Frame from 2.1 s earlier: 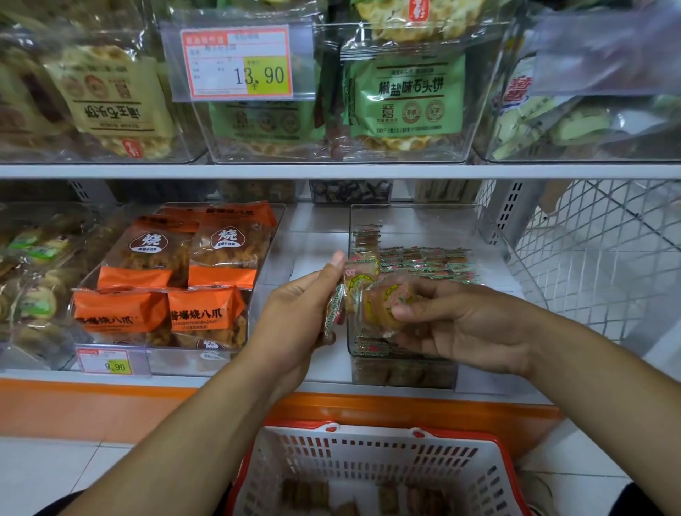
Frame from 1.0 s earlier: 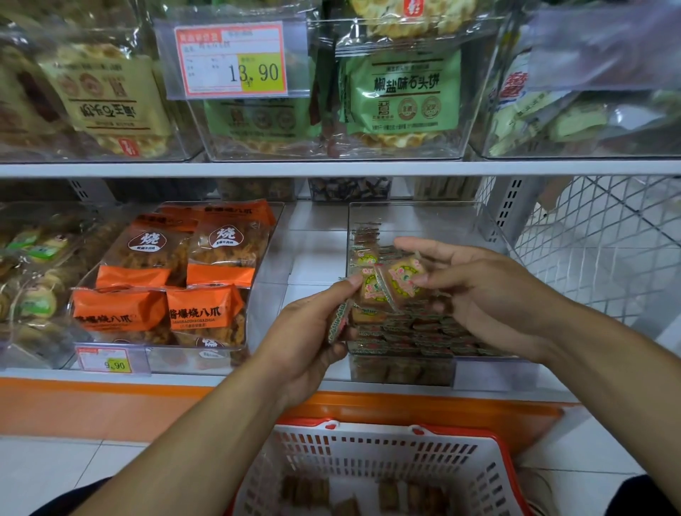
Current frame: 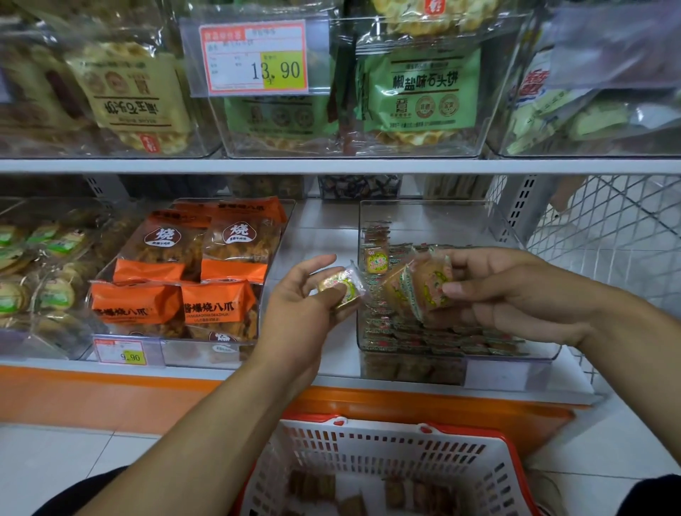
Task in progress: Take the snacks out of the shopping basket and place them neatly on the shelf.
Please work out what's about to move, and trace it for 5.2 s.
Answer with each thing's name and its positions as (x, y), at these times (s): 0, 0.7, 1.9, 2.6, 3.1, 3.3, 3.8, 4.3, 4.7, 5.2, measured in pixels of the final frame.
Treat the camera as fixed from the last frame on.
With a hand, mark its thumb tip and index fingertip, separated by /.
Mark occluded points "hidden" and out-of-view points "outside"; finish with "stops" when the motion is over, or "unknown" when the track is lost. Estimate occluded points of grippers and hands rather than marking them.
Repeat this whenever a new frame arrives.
bunch of small wrapped snacks: (417, 285) (389, 276) (374, 279) stops
bunch of small wrapped snacks: hidden hidden hidden outside outside outside outside outside (360, 489) (381, 376)
left hand: (340, 288)/(340, 258) (358, 259)/(359, 235) (373, 305)/(366, 263) (359, 324)/(348, 287) outside outside outside outside (368, 477)/(376, 480) (382, 331)/(387, 341)
right hand: (442, 296)/(404, 270) (406, 302)/(386, 263) (380, 292)/(377, 241) (413, 266)/(392, 235) outside/(414, 501) outside outside outside (379, 511)/(365, 479) (394, 398)/(365, 357)

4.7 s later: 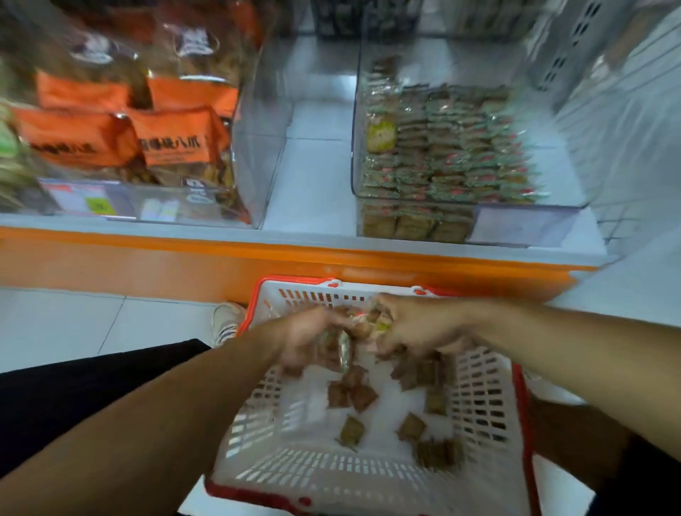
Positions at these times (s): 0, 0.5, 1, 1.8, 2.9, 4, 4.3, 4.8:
bunch of small wrapped snacks: (351, 335) (376, 207) (358, 170) (368, 138) (385, 154) (372, 135) (344, 105) (355, 79)
small stack of wrapped snacks: hidden hidden hidden (454, 109) (467, 132) (431, 120) (408, 138) (435, 105)
left hand: (360, 328)/(368, 331) (382, 156)/(387, 186) (362, 98)/(386, 158) (370, 140)/(374, 122) (392, 134)/(402, 138) (382, 116)/(384, 111) (395, 126)/(367, 86) (404, 106)/(390, 71)
right hand: (368, 352)/(356, 327) (390, 225)/(358, 190) (403, 197)/(385, 113) (445, 141)/(417, 105) (462, 186)/(423, 143) (446, 132)/(403, 132) (417, 139)/(367, 149) (429, 120)/(392, 122)

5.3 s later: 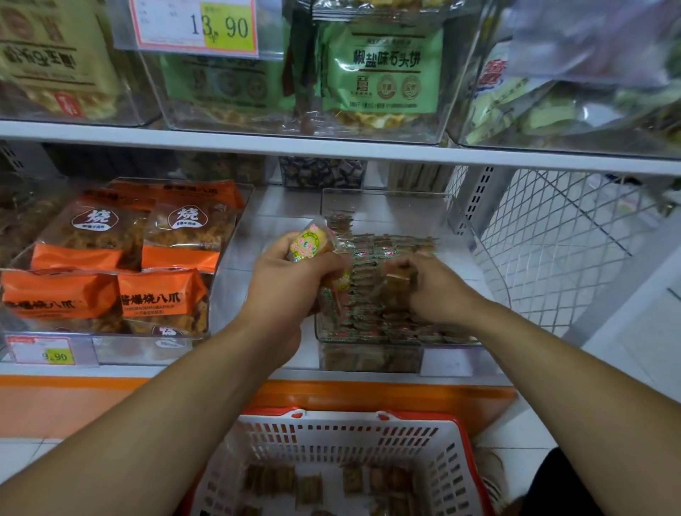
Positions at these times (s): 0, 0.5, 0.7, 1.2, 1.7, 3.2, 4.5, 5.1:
bunch of small wrapped snacks: (313, 249) (328, 255) (342, 262) (340, 265) (337, 267) (344, 284) (360, 308) (366, 303)
small stack of wrapped snacks: (398, 282) (381, 247) (371, 230) (368, 222) (364, 225) stops
left hand: (349, 259)/(334, 241) (364, 272)/(350, 252) (377, 282)/(364, 256) (374, 284)/(362, 257) (374, 286)/(361, 259) (340, 261)/(329, 242) (327, 272)/(347, 244) (345, 259)/(375, 298)
right hand: (390, 298)/(383, 273) (379, 258)/(390, 238) (364, 242)/(373, 223) (368, 233)/(374, 204) (378, 228)/(366, 213) (366, 299)/(351, 290) (390, 331)/(371, 284) (398, 333)/(371, 284)

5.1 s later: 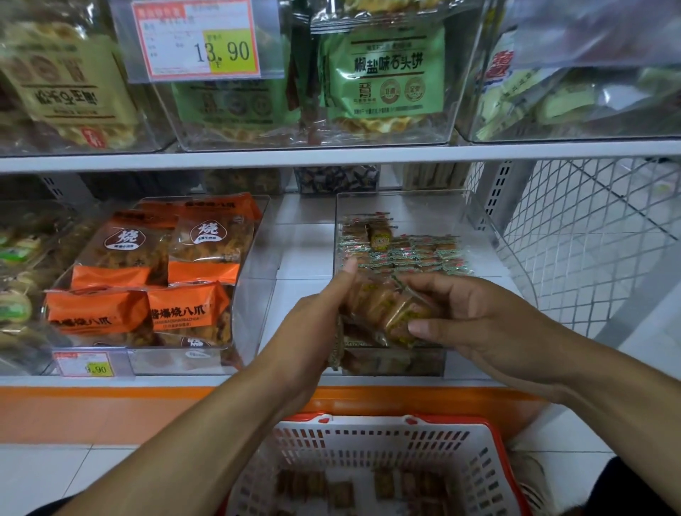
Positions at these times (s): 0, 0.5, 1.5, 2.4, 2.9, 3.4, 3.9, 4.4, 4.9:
bunch of small wrapped snacks: (383, 309) (388, 312) (409, 391) (385, 300) (397, 296) (389, 293) (392, 298) (385, 240) (380, 241)
left hand: (359, 265)/(393, 303) (361, 268)/(389, 297) (401, 341)/(372, 382) (328, 289)/(323, 266) (355, 271)/(389, 275) (344, 265)/(379, 266) (365, 274)/(403, 283) (384, 298)/(359, 240) (391, 313)/(382, 260)
right hand: (417, 338)/(388, 289) (414, 336)/(395, 285) (430, 407)/(376, 334) (408, 322)/(365, 299) (420, 316)/(389, 261) (412, 323)/(389, 265) (390, 331)/(383, 269) (381, 265)/(386, 218) (387, 259)/(386, 206)

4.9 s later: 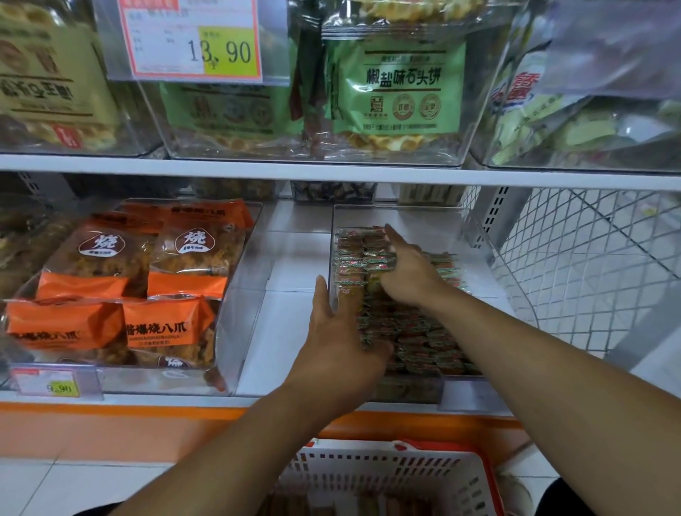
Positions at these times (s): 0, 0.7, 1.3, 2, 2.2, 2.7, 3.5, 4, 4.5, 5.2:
bunch of small wrapped snacks: (378, 259) (376, 271) stops
bunch of small wrapped snacks: hidden hidden hidden hidden outside outside (344, 435) (369, 385) (372, 349) (371, 331)
left hand: (388, 338)/(381, 280) (392, 345)/(384, 296) (365, 361)/(361, 316) outside outside outside (360, 389)/(380, 392) (361, 360)/(391, 360) (364, 283)/(415, 308) (384, 328)/(392, 301)
right hand: (383, 276)/(384, 221) (380, 279)/(380, 237) (410, 250)/(406, 226) outside outside outside (365, 430)/(347, 384) (351, 412)/(351, 337) (357, 360)/(377, 253) (402, 307)/(405, 262)

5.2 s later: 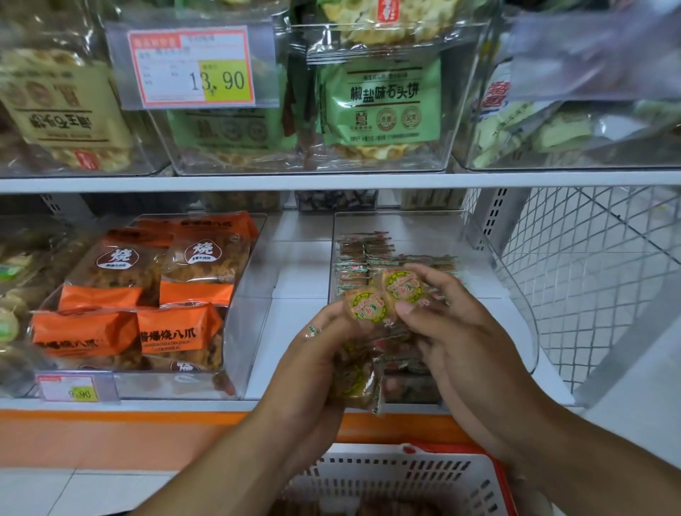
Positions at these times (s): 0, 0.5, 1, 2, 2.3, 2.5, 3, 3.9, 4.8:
bunch of small wrapped snacks: (367, 330) (361, 329) (341, 320) (384, 332) (378, 335) (375, 333) (362, 331) (367, 315) (366, 297)
small stack of wrapped snacks: (403, 287) (402, 293) (399, 296) (404, 243) (402, 242) (399, 244) stops
left hand: (378, 326)/(388, 301) (381, 311)/(377, 298) (375, 312)/(361, 286) (413, 326)/(409, 302) (413, 331)/(405, 306) (410, 331)/(402, 307) (364, 272)/(402, 287) (331, 288)/(349, 282) (345, 303)/(355, 289)
right hand: (396, 305)/(398, 263) (396, 311)/(376, 274) (395, 318)/(363, 319) (410, 257)/(406, 223) (409, 253)/(402, 226) (406, 253)/(402, 228) (413, 254)/(402, 220) (390, 342)/(381, 293) (379, 305)/(379, 292)

